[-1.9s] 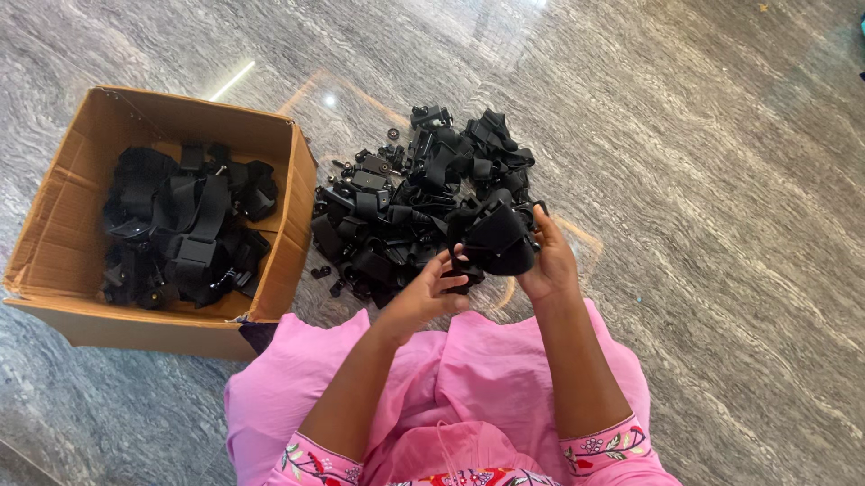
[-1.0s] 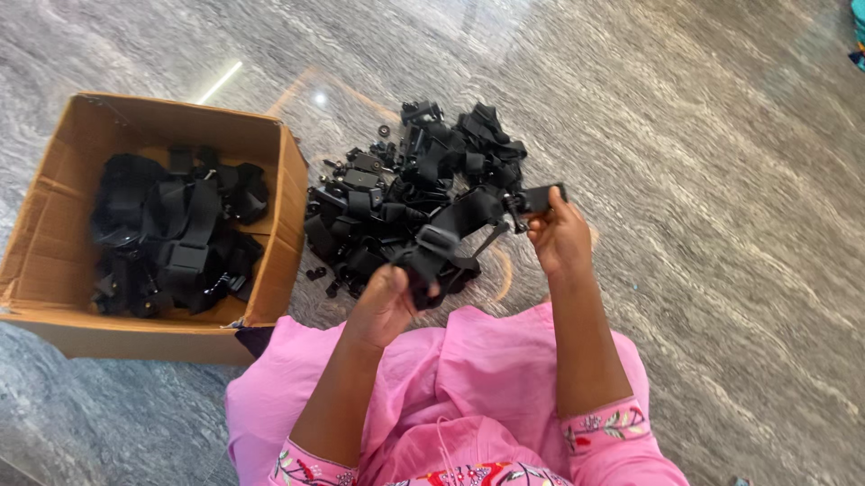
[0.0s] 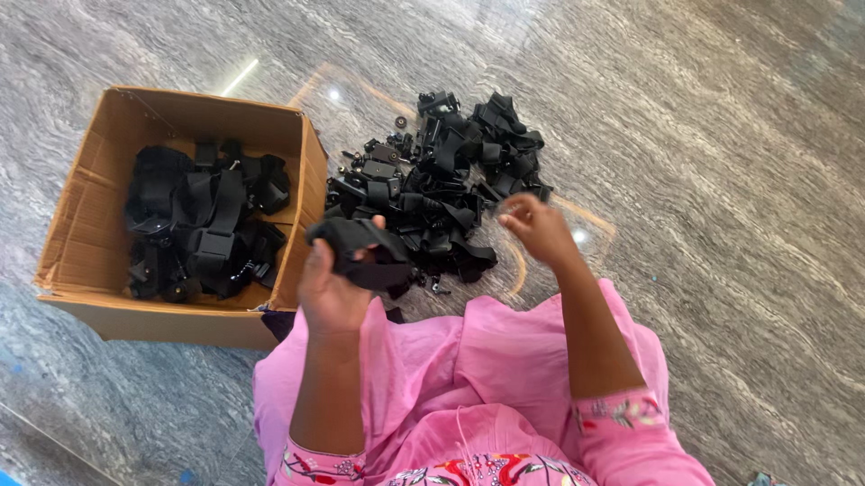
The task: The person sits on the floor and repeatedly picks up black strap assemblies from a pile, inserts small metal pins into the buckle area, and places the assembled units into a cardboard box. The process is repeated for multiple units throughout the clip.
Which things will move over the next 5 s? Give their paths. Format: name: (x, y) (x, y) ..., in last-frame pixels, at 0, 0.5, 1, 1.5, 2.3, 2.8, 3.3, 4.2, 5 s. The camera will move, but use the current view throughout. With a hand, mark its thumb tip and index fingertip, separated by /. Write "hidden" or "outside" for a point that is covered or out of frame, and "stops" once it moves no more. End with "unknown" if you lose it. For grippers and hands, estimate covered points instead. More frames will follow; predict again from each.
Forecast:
black head strap with phone clamp: (362, 254) (428, 250) (486, 238) (493, 234) (495, 240) (480, 230) (478, 236) (444, 273) (458, 282)
left hand: (314, 241)/(344, 230) (390, 283)/(428, 294) (403, 268)/(431, 256) (381, 241)/(414, 233) (434, 287)/(441, 241) (425, 279)/(426, 222) (400, 259)/(411, 227) (424, 265)/(428, 245) (460, 284)/(459, 264)
right hand: (504, 220)/(505, 214) (519, 241)/(442, 233) (581, 199)/(556, 187) (611, 192)/(579, 186) (599, 201)/(559, 189) (557, 204)/(542, 196) (568, 206)/(553, 191) (471, 299)/(463, 254) (465, 297)/(461, 256)

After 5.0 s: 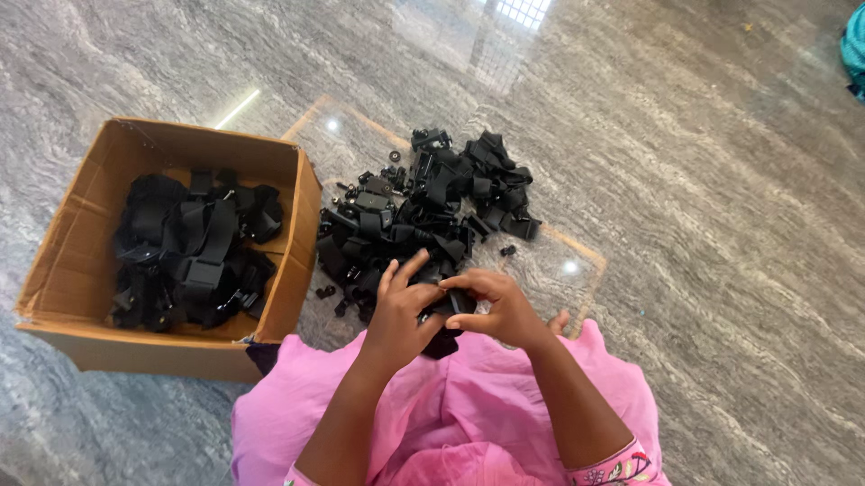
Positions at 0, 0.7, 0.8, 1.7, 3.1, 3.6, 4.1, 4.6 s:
black head strap with phone clamp: (443, 311) (440, 310) (439, 318) (448, 314) (447, 271) (427, 287) (448, 288) (502, 294)
left hand: (445, 313)/(444, 293) (434, 313)/(434, 299) (441, 309)/(442, 304) (437, 295)/(433, 301) (425, 293)/(415, 247) (409, 288)/(415, 252) (491, 371)/(509, 334) (429, 284)/(448, 272)
right hand: (449, 326)/(446, 284) (452, 324)/(446, 278) (452, 324)/(447, 276) (467, 306)/(470, 253) (490, 271)/(489, 245) (457, 281)/(443, 264) (427, 317)/(424, 295) (549, 226)/(566, 229)

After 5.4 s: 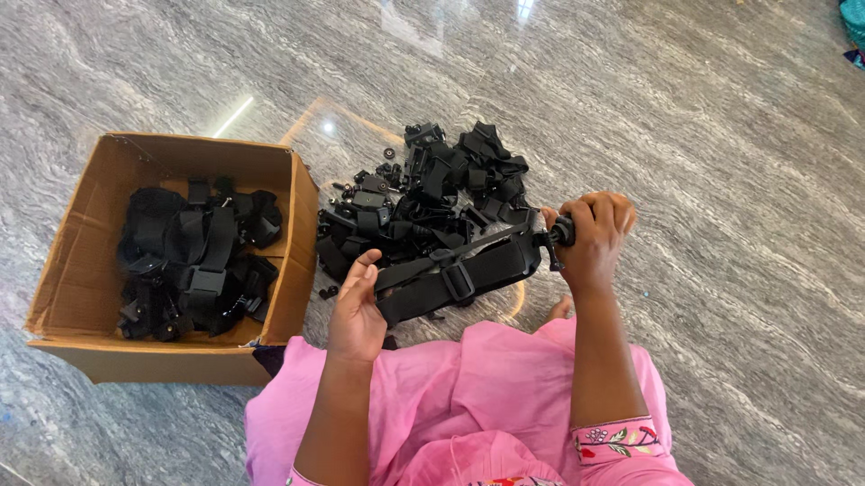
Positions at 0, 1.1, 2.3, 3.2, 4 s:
black head strap with phone clamp: (462, 275) (469, 281) (430, 260) (447, 264) (430, 281)
left hand: (370, 272)/(376, 252) (379, 290)/(372, 274) (374, 277)/(359, 239) (397, 272)/(398, 249) (398, 272)/(409, 259)
right hand: (540, 211)/(565, 214) (556, 219)/(581, 208) (477, 277)/(474, 262) (468, 272)/(460, 266) (452, 282)/(445, 262)

